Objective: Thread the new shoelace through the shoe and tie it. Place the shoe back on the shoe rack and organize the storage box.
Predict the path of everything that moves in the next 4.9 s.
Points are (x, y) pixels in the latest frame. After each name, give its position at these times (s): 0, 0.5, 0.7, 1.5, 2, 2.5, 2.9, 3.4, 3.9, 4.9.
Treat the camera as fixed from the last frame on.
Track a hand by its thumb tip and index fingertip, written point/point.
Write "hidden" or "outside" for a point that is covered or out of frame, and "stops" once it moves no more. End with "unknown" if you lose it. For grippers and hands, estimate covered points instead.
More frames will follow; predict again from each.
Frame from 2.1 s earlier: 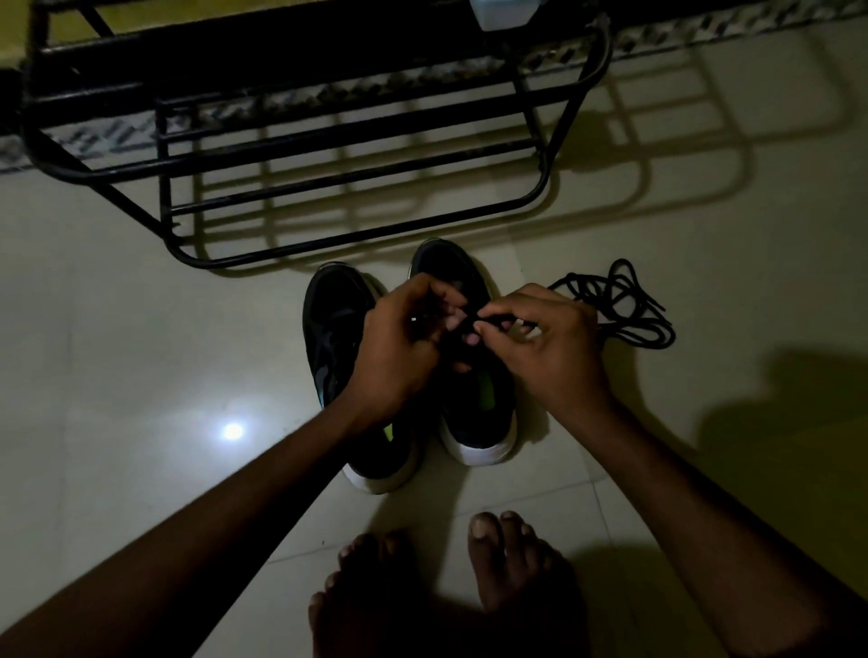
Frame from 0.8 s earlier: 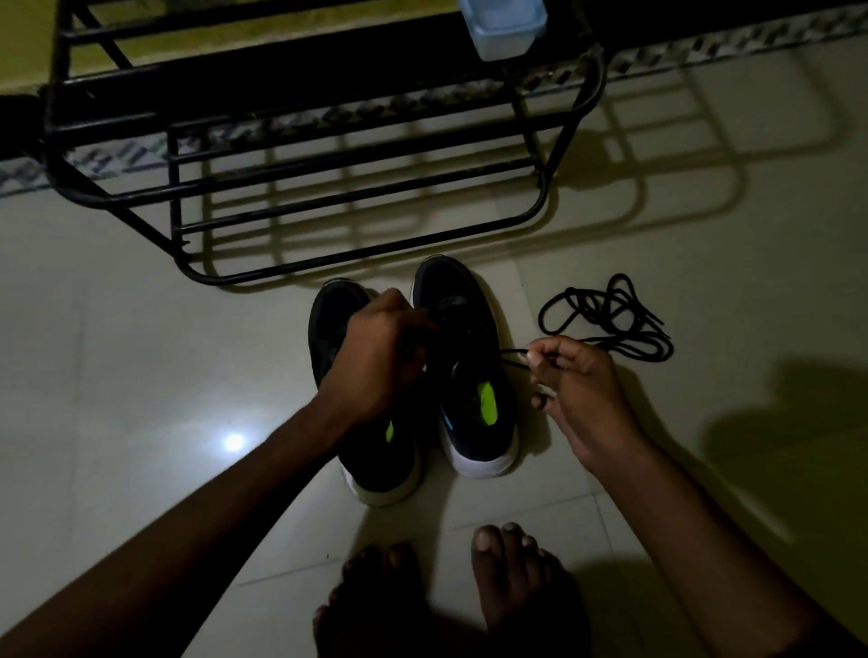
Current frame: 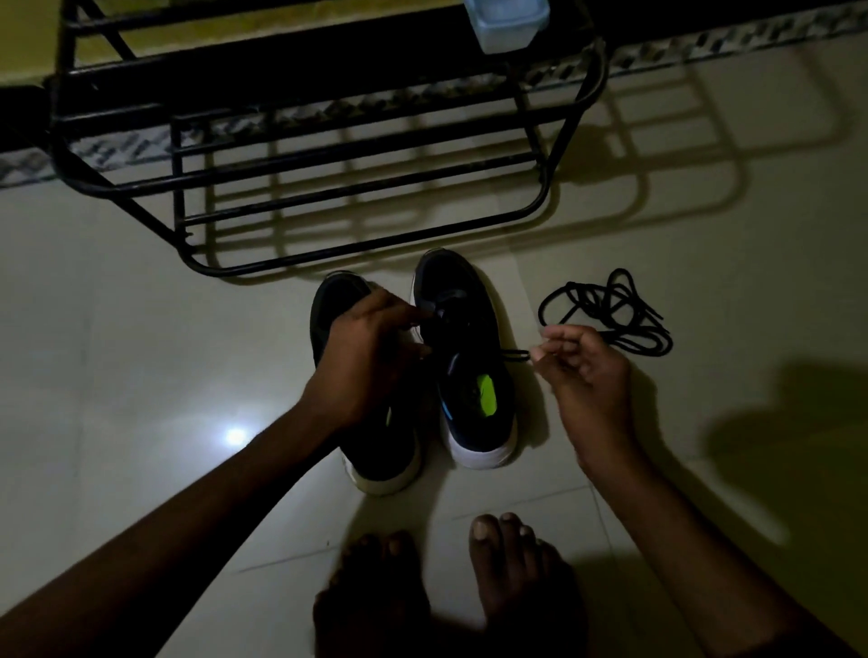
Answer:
black sneaker with white sole: (364, 385) (361, 370) (361, 370) (314, 375) outside outside outside outside outside outside
black sneaker with white sole: (465, 357) (460, 350) (457, 350) (529, 327) hidden hidden outside outside outside outside
left hand: (418, 347)/(424, 318) (373, 477)/(368, 457) (377, 459)/(392, 444) (273, 410)/(356, 363) unknown
right hand: (534, 352)/(542, 335) (468, 449)/(471, 410) (479, 436)/(472, 414) (512, 425)/(496, 345) unknown

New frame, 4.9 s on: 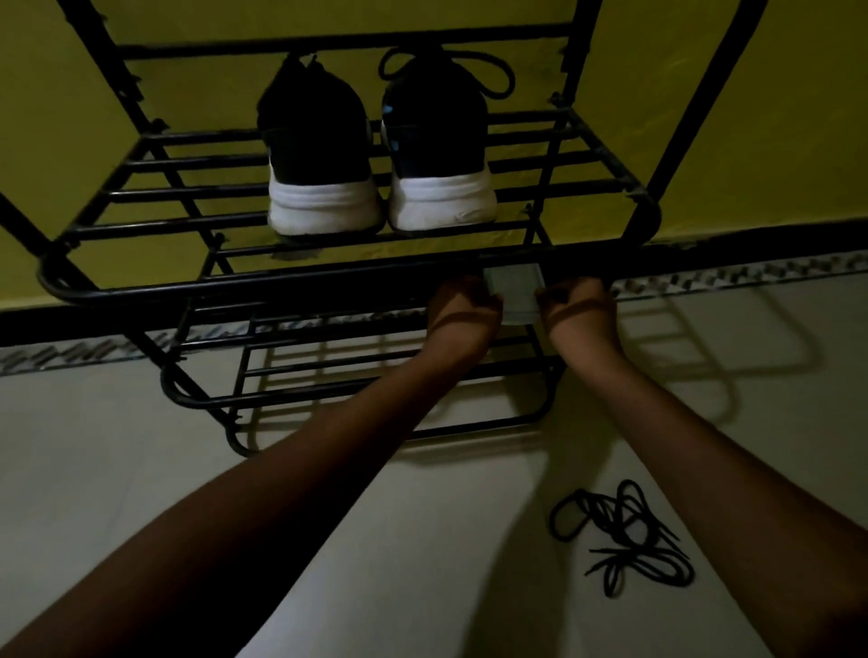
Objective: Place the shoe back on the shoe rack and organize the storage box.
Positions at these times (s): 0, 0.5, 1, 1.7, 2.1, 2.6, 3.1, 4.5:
small white plastic box: (515, 297) (430, 439) (413, 509) (422, 555) (414, 562) (415, 570) (409, 554) (392, 578)
translucent blue box lid: (514, 286) (435, 435) (417, 507) (427, 555) (420, 563) (419, 571) (421, 580) (491, 609)
left hand: (498, 295)/(492, 296) (402, 409)/(434, 414) (396, 464)/(440, 477) (417, 517)/(437, 516) (400, 519)/(429, 525) (409, 537)/(427, 538) (430, 561)/(416, 520) (513, 559)/(498, 494)
right hand: (541, 289)/(543, 297) (457, 450)/(458, 465) (428, 501)/(437, 460) (426, 524)/(420, 482) (420, 526)/(416, 495) (421, 533)/(421, 504) (425, 553)/(427, 527) (585, 596)/(583, 531)

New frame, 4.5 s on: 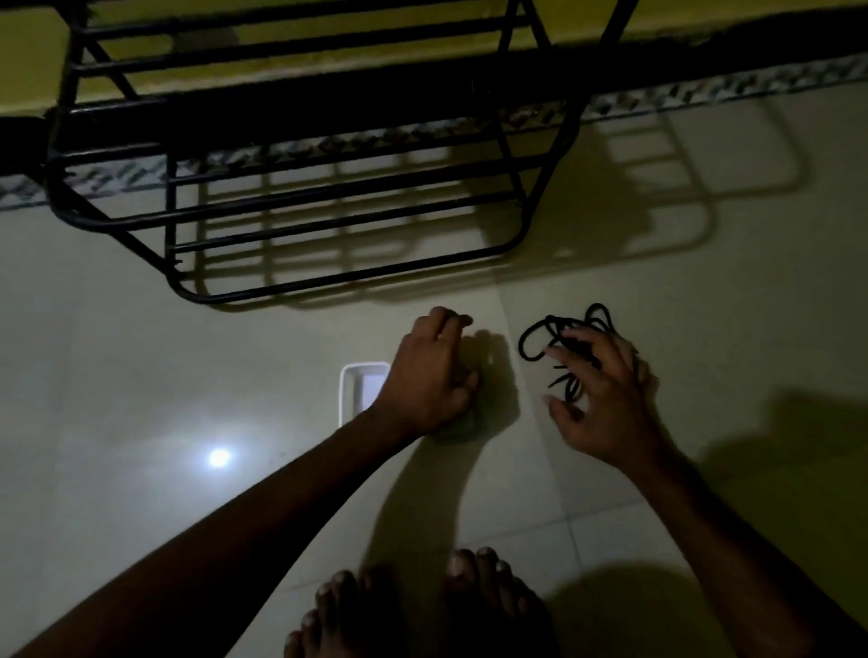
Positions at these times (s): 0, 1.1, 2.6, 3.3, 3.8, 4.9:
loose black shoelace bundle: (576, 347) (575, 363) (336, 406) (345, 410) (351, 415) (337, 406)
translucent blue box lid: (458, 414) (436, 389) stops
left hand: (480, 374)/(467, 319) (551, 359)/(539, 362) (333, 409)/(340, 397) (360, 422)/(357, 404) (335, 429)/(351, 412) (317, 428)/(340, 401)
right hand: (547, 400)/(549, 348) (578, 355)/(567, 356) (390, 390)/(376, 391) (372, 388)/(368, 384) (386, 401)/(371, 401) (363, 383)/(366, 387)

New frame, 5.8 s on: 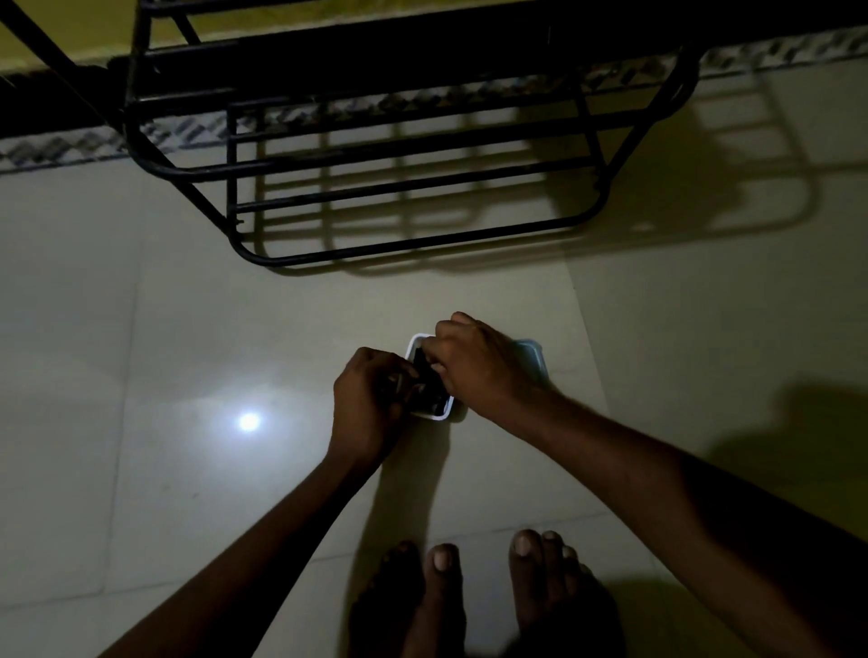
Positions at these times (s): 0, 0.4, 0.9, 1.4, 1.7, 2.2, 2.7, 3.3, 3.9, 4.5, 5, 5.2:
translucent blue box lid: (528, 364) (528, 364) (528, 364) (528, 364) (528, 364) (528, 364) (503, 371) (455, 364) (446, 373) (439, 379) stops
left hand: (404, 394)/(410, 378) (403, 406)/(409, 397) (402, 402)/(411, 383) (420, 393)/(415, 386) (417, 411)/(414, 387) (432, 393)/(431, 380) (430, 403)/(425, 397) (430, 387)/(431, 385) (414, 359)/(412, 356) (415, 385)/(408, 338) (427, 407)/(421, 333) (422, 410)/(411, 334)
right hand: (446, 376)/(440, 369) (433, 378)/(427, 363) (435, 387)/(436, 387) (440, 375)/(432, 370) (449, 369)/(435, 364) (477, 340)/(484, 337) (491, 369)/(506, 349) (439, 378)/(466, 324) (428, 403)/(458, 334) (455, 399)/(470, 338) (458, 406)/(463, 333) (455, 405)/(458, 331)

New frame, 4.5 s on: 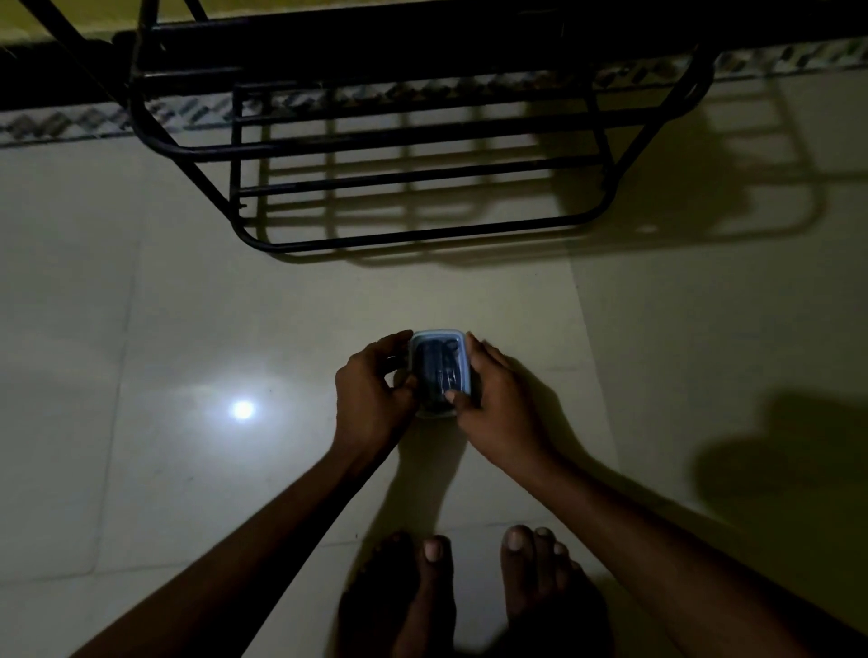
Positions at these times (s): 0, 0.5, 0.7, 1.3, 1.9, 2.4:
loose black shoelace bundle: (439, 373) (442, 373) (443, 372) (444, 369) (547, 161) (600, 0)
small white plastic box: (439, 379) (442, 378) (443, 376) (445, 373) (546, 166) (598, 11)
translucent blue box lid: (439, 372) (443, 371) (443, 372) (444, 368) (568, 142) outside
left hand: (414, 377)/(409, 330) (425, 400)/(422, 326) (420, 403)/(412, 326) (432, 402)/(411, 331) (525, 224)/(507, 122) (575, 51)/(576, 8)
right hand: (454, 393)/(471, 333) (456, 400)/(464, 327) (453, 399)/(459, 326) (464, 394)/(470, 335) (569, 222)/(594, 141) (620, 58)/(635, 8)

